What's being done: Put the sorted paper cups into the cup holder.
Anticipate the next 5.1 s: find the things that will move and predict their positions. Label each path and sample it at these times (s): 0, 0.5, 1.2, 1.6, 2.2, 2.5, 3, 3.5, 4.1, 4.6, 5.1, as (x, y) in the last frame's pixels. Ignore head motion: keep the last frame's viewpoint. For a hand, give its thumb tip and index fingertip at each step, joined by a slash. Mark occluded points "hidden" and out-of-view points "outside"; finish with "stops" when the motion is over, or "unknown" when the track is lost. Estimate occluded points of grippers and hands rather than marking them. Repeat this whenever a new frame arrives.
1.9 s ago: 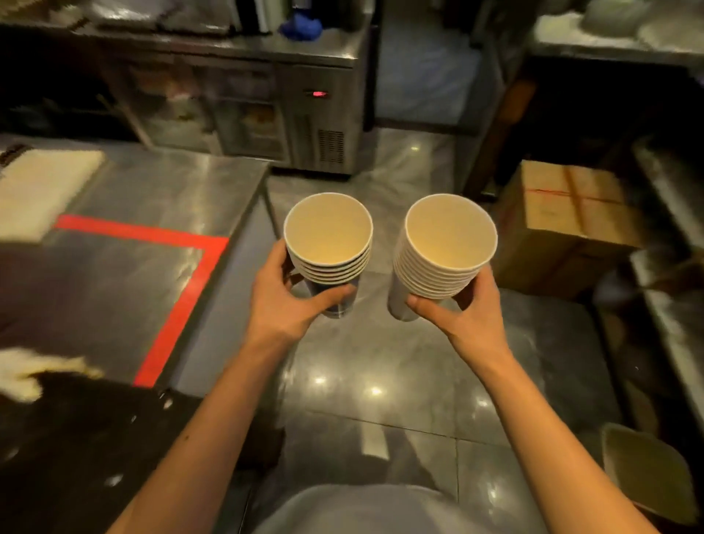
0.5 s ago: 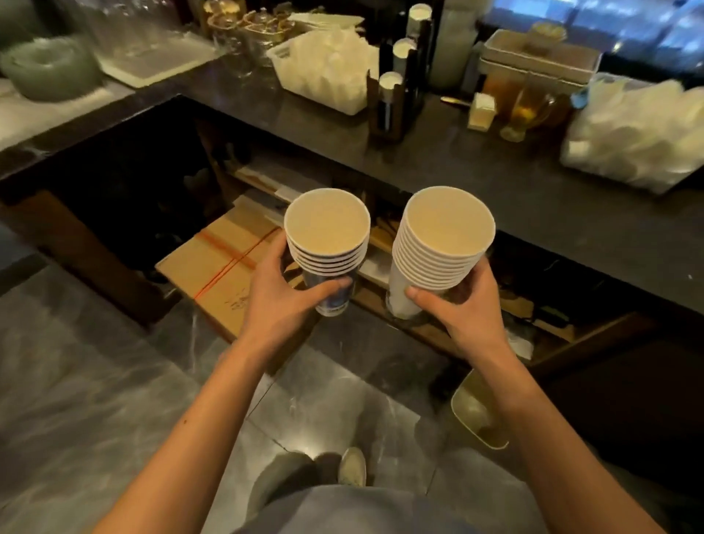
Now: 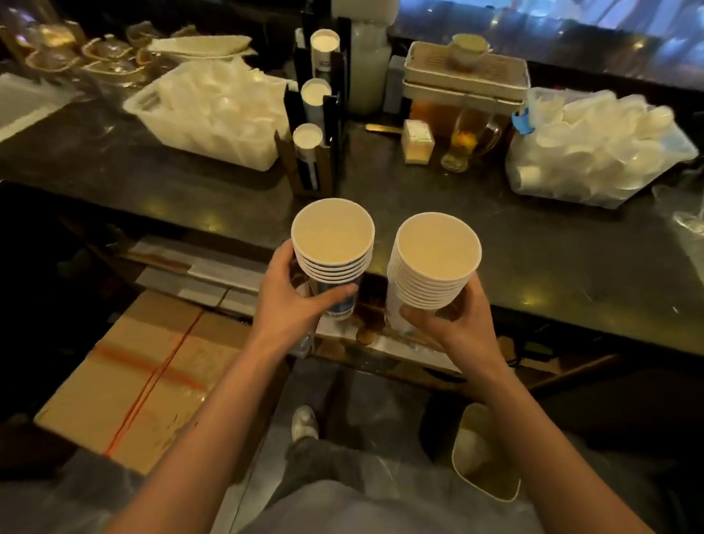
stack of blue patterned paper cups: (333, 259) (371, 172) (391, 161) stops
stack of white printed paper cups: (431, 271) (434, 195) (449, 161) (428, 133) (341, 93) (328, 59) (320, 32) (316, 41) (315, 84) (316, 91) (314, 78)
left hand: (353, 290)/(314, 231) (379, 192)/(357, 155) (400, 180)/(377, 146) (396, 129)/(374, 69) (332, 75)/(305, 31) (296, 4)/(300, 2) outside/(312, 21) (288, 12)/(307, 20) (297, 58)/(311, 66) (299, 47)/(316, 62) (303, 54)/(314, 59)
right hand: (400, 311)/(438, 254) (407, 213)/(444, 175) (430, 181)/(461, 137) (423, 129)/(441, 100) (351, 44)/(357, 37) (337, 21)/(325, 28) (332, 1)/(324, 21) (335, 4)/(324, 48) (327, 48)/(327, 96) (331, 62)/(333, 99) (321, 56)/(319, 47)

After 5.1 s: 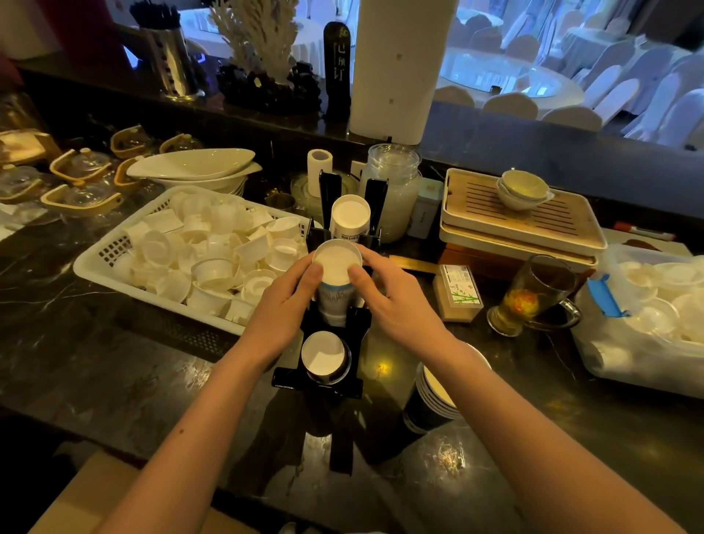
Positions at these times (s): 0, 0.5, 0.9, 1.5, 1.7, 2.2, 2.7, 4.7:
stack of blue patterned paper cups: (436, 399) (436, 399) (436, 399) (453, 382) (451, 385) (487, 353) (382, 426) (322, 364)
left hand: (323, 263)/(338, 253) (375, 339)/(380, 326) (442, 379)/(434, 332) (469, 429)/(446, 342) (461, 427)/(442, 338) (479, 384)/(448, 290) (357, 380)/(337, 303) (293, 344)/(315, 354)
right hand: (350, 267)/(345, 240) (455, 312)/(465, 267) (488, 372)/(492, 327) (474, 403)/(468, 361) (468, 410)/(469, 360) (521, 361)/(508, 303) (424, 343)/(415, 286) (345, 326)/(342, 346)

